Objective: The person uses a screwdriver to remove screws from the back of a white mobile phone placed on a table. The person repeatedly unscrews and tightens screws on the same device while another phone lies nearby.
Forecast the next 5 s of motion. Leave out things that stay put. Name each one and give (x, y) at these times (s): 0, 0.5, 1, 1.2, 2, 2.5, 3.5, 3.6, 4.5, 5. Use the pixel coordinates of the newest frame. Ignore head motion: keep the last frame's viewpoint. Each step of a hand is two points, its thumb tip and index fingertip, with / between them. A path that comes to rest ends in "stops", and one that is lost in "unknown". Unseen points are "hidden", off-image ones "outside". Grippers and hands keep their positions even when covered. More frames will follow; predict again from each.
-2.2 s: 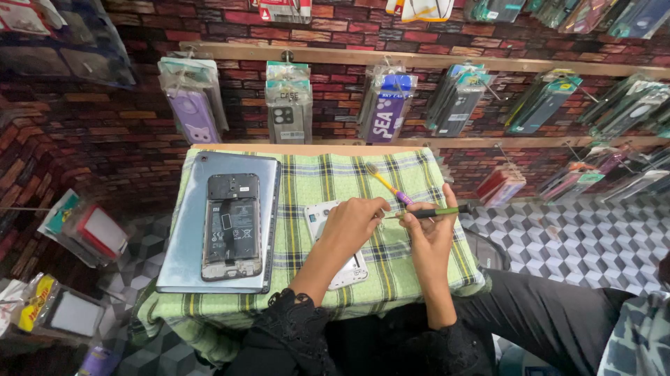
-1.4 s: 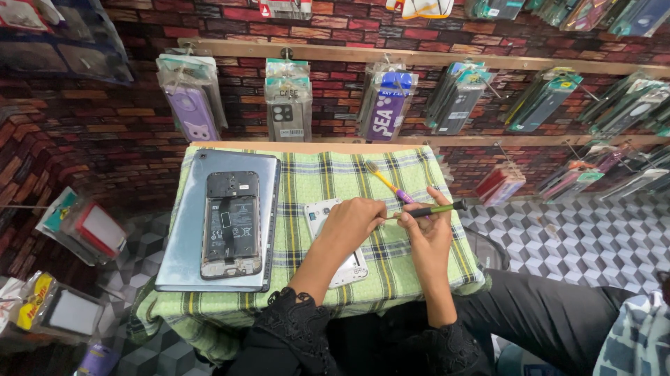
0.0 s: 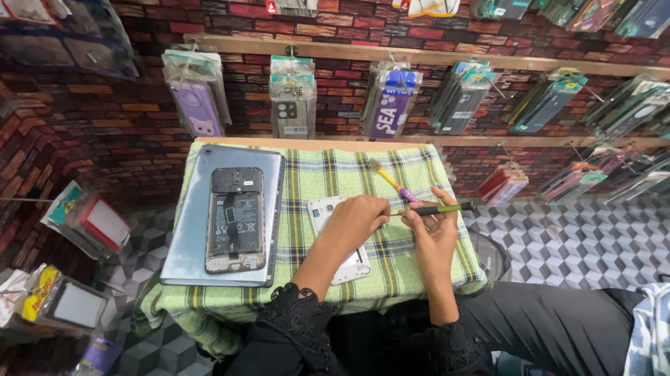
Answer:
black and green precision screwdriver: (432, 210) (429, 211) (417, 216) (409, 230) (393, 244) (389, 244) (371, 248) (377, 246) (372, 250) (385, 244)
left hand: (388, 219)/(383, 218) (389, 220)/(385, 216) (366, 248)/(361, 238) (346, 287)/(339, 266) (341, 286)/(337, 264) stops
right hand: (411, 211)/(433, 189) (406, 213)/(433, 185) (395, 229)/(460, 190) (387, 244)/(447, 201) (376, 260)/(416, 216) (377, 251)/(407, 220) (371, 263)/(383, 230) (368, 251)/(393, 221) (376, 256)/(384, 227) (374, 257)/(408, 222)

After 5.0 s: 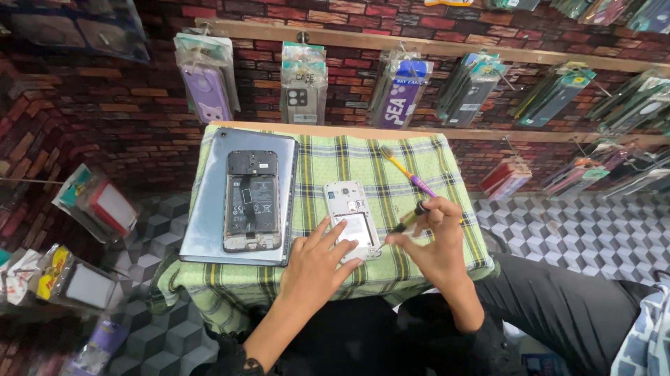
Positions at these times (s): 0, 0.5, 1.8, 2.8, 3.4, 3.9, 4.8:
black and green precision screwdriver: (404, 223) (400, 231) (435, 193) (411, 226) (409, 234) (403, 235) (408, 240)
left hand: (360, 264)/(353, 245) (361, 265)/(355, 245) (361, 265)/(354, 245) (356, 264)/(357, 237) (355, 264)/(356, 252) (355, 264)/(356, 254) (349, 254)/(347, 237)
right hand: (393, 236)/(428, 202) (399, 240)/(417, 214) (420, 193)/(463, 179) (396, 236)/(447, 203) (391, 243)/(444, 213) (385, 244)/(435, 217) (396, 244)/(441, 221)

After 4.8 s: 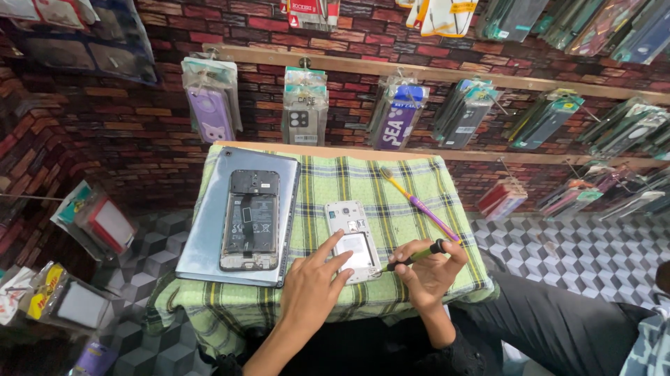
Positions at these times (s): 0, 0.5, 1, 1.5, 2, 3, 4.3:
black and green precision screwdriver: (409, 260) (402, 265) (400, 263) (378, 259) (389, 254) (394, 249) (385, 265)
right hand: (397, 264)/(441, 241) (391, 269)/(431, 249) (388, 268)/(426, 246) (377, 269)/(386, 238) (378, 260)/(409, 230) (382, 259)/(416, 225) (377, 279)/(397, 252)

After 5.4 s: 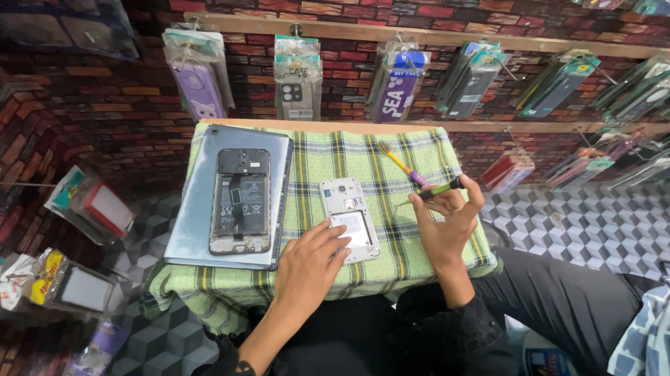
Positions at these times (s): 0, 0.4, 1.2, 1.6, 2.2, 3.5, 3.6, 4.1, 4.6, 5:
black and green precision screwdriver: (430, 193) (429, 196) (429, 194) (432, 200) (433, 198) (386, 231) (385, 233) (398, 230) (385, 243) (378, 243)
right hand: (414, 195)/(461, 175) (412, 197)/(459, 178) (412, 199)/(458, 172) (418, 203)/(458, 168) (420, 204)/(471, 169) (373, 239)/(417, 201) (372, 243)/(418, 205) (383, 237)/(433, 201) (372, 251)/(414, 221) (375, 247)/(404, 217)

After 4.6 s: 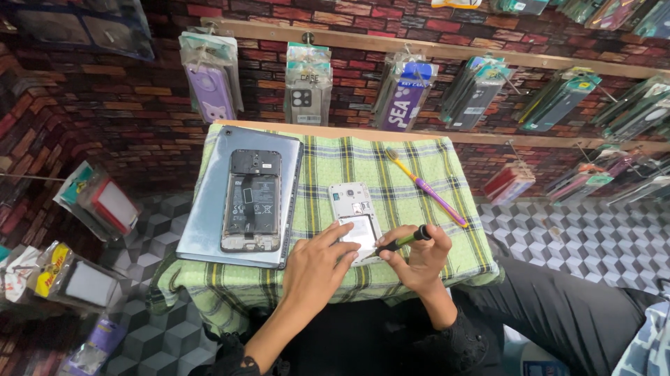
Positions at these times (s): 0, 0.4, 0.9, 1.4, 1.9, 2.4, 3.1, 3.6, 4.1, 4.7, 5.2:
black and green precision screwdriver: (396, 244) (389, 244) (378, 240) (370, 239) (381, 239) (381, 240) (386, 237) (377, 239) (394, 236) (447, 209) (433, 210)
right hand: (382, 252)/(425, 223) (385, 248)/(416, 219) (370, 247)/(390, 213) (373, 248)/(384, 215) (371, 241)/(400, 209) (380, 247)/(398, 216) (375, 244)/(407, 205) (381, 252)/(393, 224) (389, 244)/(416, 216) (436, 209)/(478, 198) (422, 210)/(458, 202)

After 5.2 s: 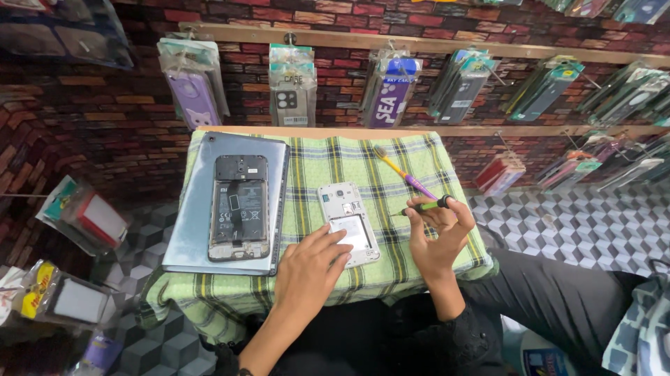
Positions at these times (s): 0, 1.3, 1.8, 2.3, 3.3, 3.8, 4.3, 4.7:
black and green precision screwdriver: (421, 208) (392, 234) (390, 243) (389, 245) (385, 239) (380, 238) (386, 236) (388, 237)
left hand: (346, 257)/(346, 252) (354, 267)/(350, 261) (357, 274)/(351, 267) (356, 274)/(350, 267) (358, 287)/(348, 253) (351, 275)/(347, 253) (346, 267)/(348, 253) (343, 262)/(349, 253)
right hand: (410, 208)/(446, 198) (382, 241)/(422, 211) (382, 249)/(423, 221) (378, 253)/(418, 226) (377, 246)/(416, 217) (371, 245)/(409, 216) (377, 244)/(418, 218) (378, 245)/(419, 219)

